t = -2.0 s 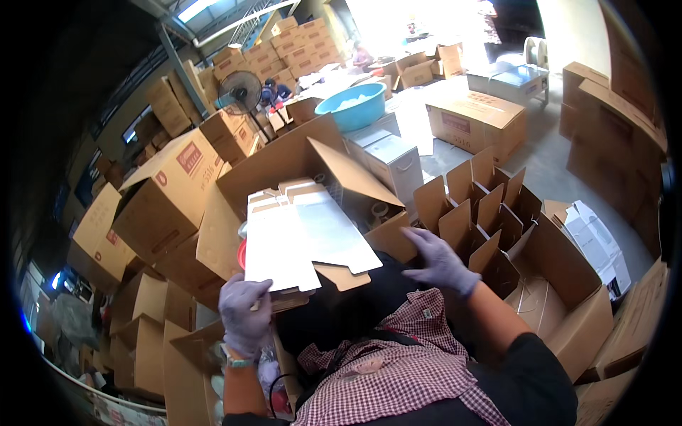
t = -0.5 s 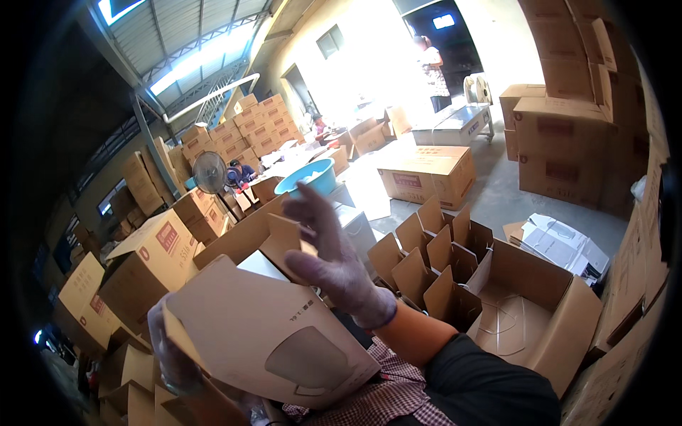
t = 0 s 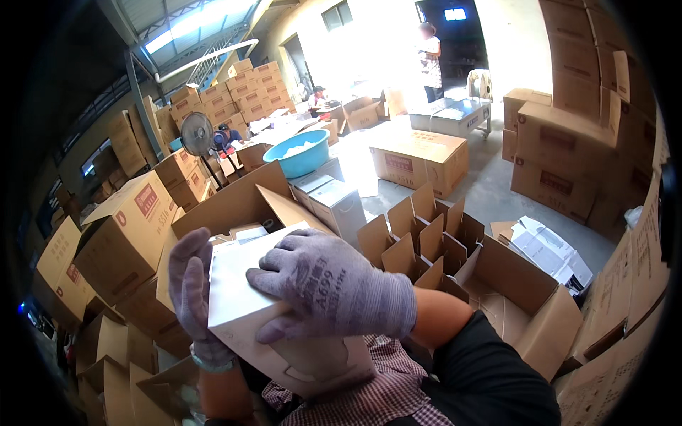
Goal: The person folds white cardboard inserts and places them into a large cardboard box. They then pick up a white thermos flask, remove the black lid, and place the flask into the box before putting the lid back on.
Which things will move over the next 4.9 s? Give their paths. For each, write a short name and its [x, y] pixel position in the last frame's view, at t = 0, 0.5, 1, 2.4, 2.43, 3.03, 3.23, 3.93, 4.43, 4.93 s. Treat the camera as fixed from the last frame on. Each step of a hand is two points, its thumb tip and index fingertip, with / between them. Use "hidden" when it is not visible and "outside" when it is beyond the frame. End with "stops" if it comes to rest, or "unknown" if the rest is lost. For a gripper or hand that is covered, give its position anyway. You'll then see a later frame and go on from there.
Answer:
white thermos packaging box: [288, 314] [296, 307] [387, 217] [503, 265] [503, 267] [469, 269] stops
white thermos packaging box: hidden hidden hidden [252, 278] [252, 278] [252, 278] [252, 278] [251, 261] [315, 324] [309, 342]
left hand: [187, 261]/[198, 235] [191, 317]/[220, 276] [235, 248]/[256, 239] [231, 323]/[217, 305] [231, 330]/[216, 309] [242, 335]/[223, 305] [242, 334]/[227, 309] [159, 303]/[130, 289] [198, 331]/[84, 299] outside
right hand: [268, 338]/[264, 279] [356, 307]/[353, 213] [406, 289]/[408, 269] [534, 278]/[533, 280] [536, 277]/[534, 279] [480, 296]/[481, 301] [487, 293]/[490, 298] [300, 282]/[293, 237] outside [413, 354]/[319, 246]

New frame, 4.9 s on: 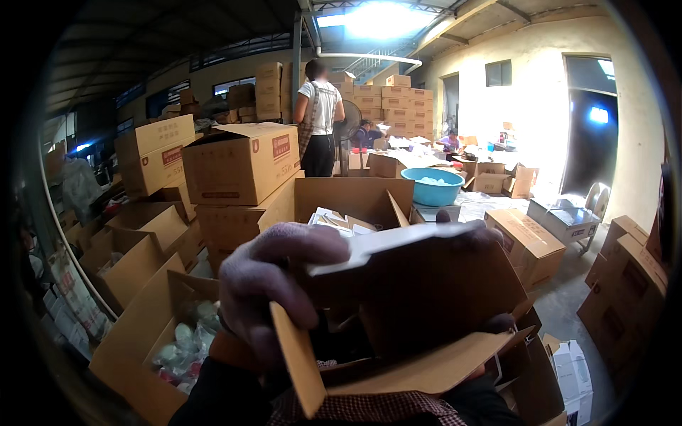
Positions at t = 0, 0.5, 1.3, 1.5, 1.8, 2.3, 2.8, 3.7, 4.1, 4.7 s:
white thermos packaging box: [394, 314] [370, 300] [359, 300] [361, 288] [364, 289] [355, 263] [590, 334] [536, 358] [533, 336] [533, 336]
left hand: [288, 359]/[312, 320] [375, 280]/[383, 244] [307, 226]/[320, 219] [337, 264]/[347, 257] [310, 279]/[321, 264] [242, 199]/[257, 190] [405, 250]/[413, 250] [360, 258]/[366, 256] [314, 304]/[310, 268] [301, 291]/[306, 269]
right hand: [496, 323]/[471, 237] [379, 343]/[395, 258] [376, 328]/[366, 290] [375, 321]/[373, 251] [461, 326]/[507, 221] [410, 322]/[411, 301] [566, 372]/[569, 369] [533, 357]/[532, 360] [524, 340]/[532, 340] [407, 299]/[395, 280]

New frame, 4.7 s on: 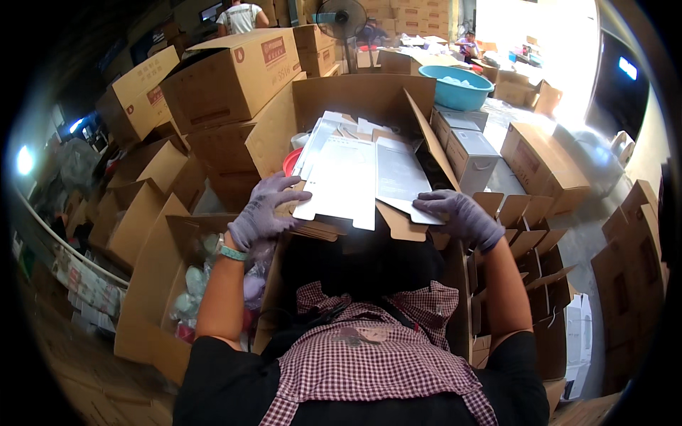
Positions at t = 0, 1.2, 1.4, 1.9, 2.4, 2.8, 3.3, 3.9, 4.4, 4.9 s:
white thermos packaging box: [368, 186] [409, 254] [408, 255] [407, 244] [320, 174] [499, 240] [575, 380] [501, 347] hidden hidden
left hand: [302, 222]/[307, 194] [419, 234]/[393, 152] [433, 197]/[436, 113] [347, 152]/[377, 169] [175, 172]/[194, 158] [394, 189]/[407, 170] [467, 246]/[474, 247] [340, 204]/[327, 162] [312, 190]/[297, 173] [297, 165]/[296, 167]
right hand: [431, 227]/[417, 203] [548, 321]/[589, 178] [417, 335]/[490, 196] [416, 325]/[436, 237] [501, 247]/[499, 232] [497, 305]/[503, 293] [555, 421]/[561, 418] [482, 358]/[494, 360] [404, 184]/[401, 193] [391, 171]/[383, 181]

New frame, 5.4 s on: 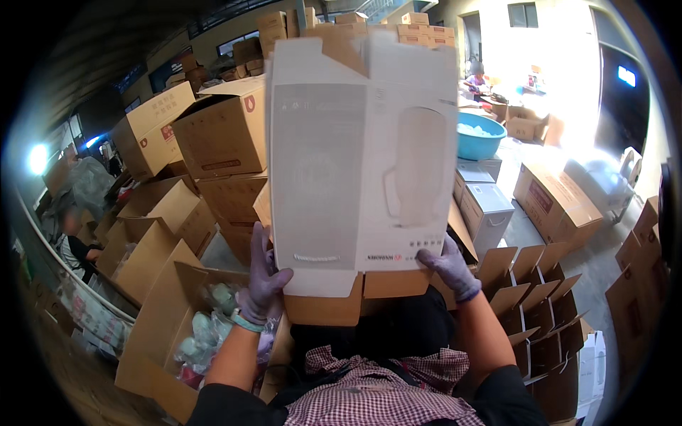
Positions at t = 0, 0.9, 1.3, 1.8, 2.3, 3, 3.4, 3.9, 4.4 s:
stack of flat white box blanks: [360, 176] [368, 177] [348, 183] [277, 154] [349, 234] [343, 238] [353, 235] stops
white thermos packaging box: hidden hidden hidden hidden hidden [335, 231] [358, 246] [342, 402] [428, 406]
left hand: [287, 266]/[258, 219] [314, 307]/[288, 257] [281, 303]/[258, 238] [297, 274]/[297, 253] [443, 221]/[449, 222] [343, 315]/[354, 291] [270, 301]/[257, 269] [189, 253]/[202, 179] [262, 367]/[296, 325]
right hand: [418, 251]/[416, 229] [423, 249]/[423, 230] [415, 245]/[417, 217] [367, 149]/[345, 84] [314, 181]/[291, 170] [402, 303]/[383, 268] [414, 284]/[405, 267] unknown

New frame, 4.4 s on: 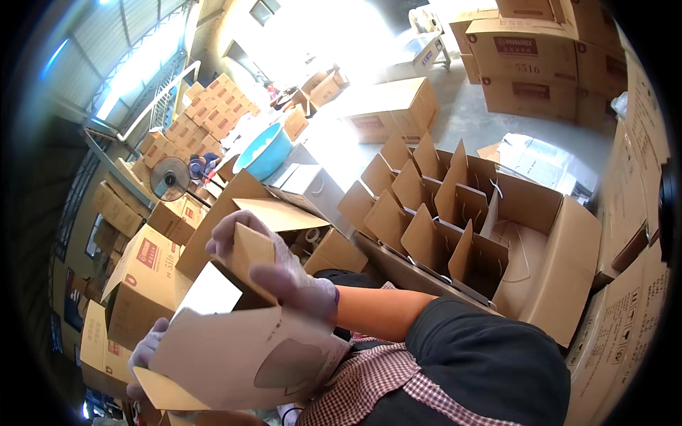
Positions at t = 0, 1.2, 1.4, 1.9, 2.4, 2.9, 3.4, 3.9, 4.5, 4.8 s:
white thermos packaging box: [250, 346] [203, 335] [216, 306] [415, 169] [488, 260] [456, 206] hidden hidden hidden hidden
white thermos packaging box: hidden hidden hidden [244, 286] [244, 286] [244, 286] [221, 305] [248, 279] [260, 306] [273, 296]
left hand: [152, 362]/[172, 349] [131, 382]/[135, 358] [152, 379]/[146, 354] [243, 263]/[263, 252] [214, 303]/[226, 288] [266, 351]/[247, 333] [169, 358]/[143, 358] [154, 328]/[101, 312] [149, 348]/[169, 309] [213, 292]/[191, 259]
right hand: [243, 273]/[217, 232] [292, 235]/[279, 194] [318, 266]/[308, 252] [479, 196]/[475, 178] [506, 254]/[513, 252] [464, 218]/[468, 213] [232, 289]/[219, 283] [206, 328]/[174, 296] [247, 215]/[238, 176] [245, 329]/[190, 275]

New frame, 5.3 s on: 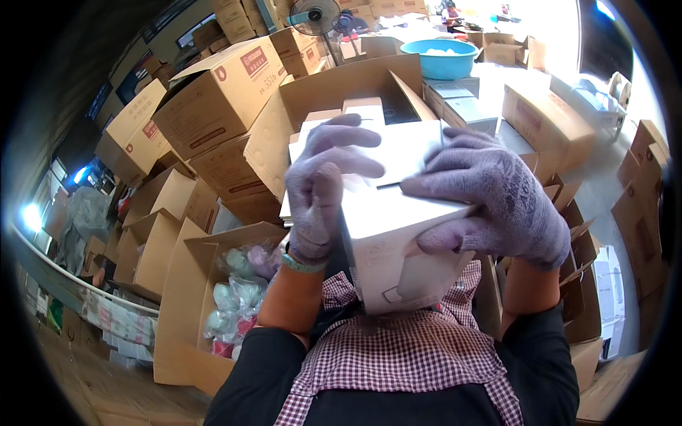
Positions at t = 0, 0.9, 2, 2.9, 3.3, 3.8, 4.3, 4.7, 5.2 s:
white thermos packaging box: [400, 218] [613, 234] [538, 325] hidden hidden hidden hidden hidden hidden
white thermos packaging box: hidden [340, 162] [340, 162] [247, 157] [445, 191] [415, 241] [388, 221] [384, 220] [314, 204]
left hand: [328, 172]/[377, 170] [433, 165]/[449, 170] [371, 193]/[360, 166] [137, 177]/[106, 158] [144, 48]/[93, 66] [288, 322]/[323, 265] [359, 143]/[372, 99] [302, 155]/[343, 172] [178, 190]/[190, 176]
right hand: [419, 257]/[408, 178] [610, 291]/[618, 277] [583, 299]/[587, 299] [351, 184]/[335, 159] [521, 222]/[498, 99] [574, 201]/[519, 120] [403, 238]/[419, 149] [390, 267]/[390, 172] [468, 223]/[458, 186]

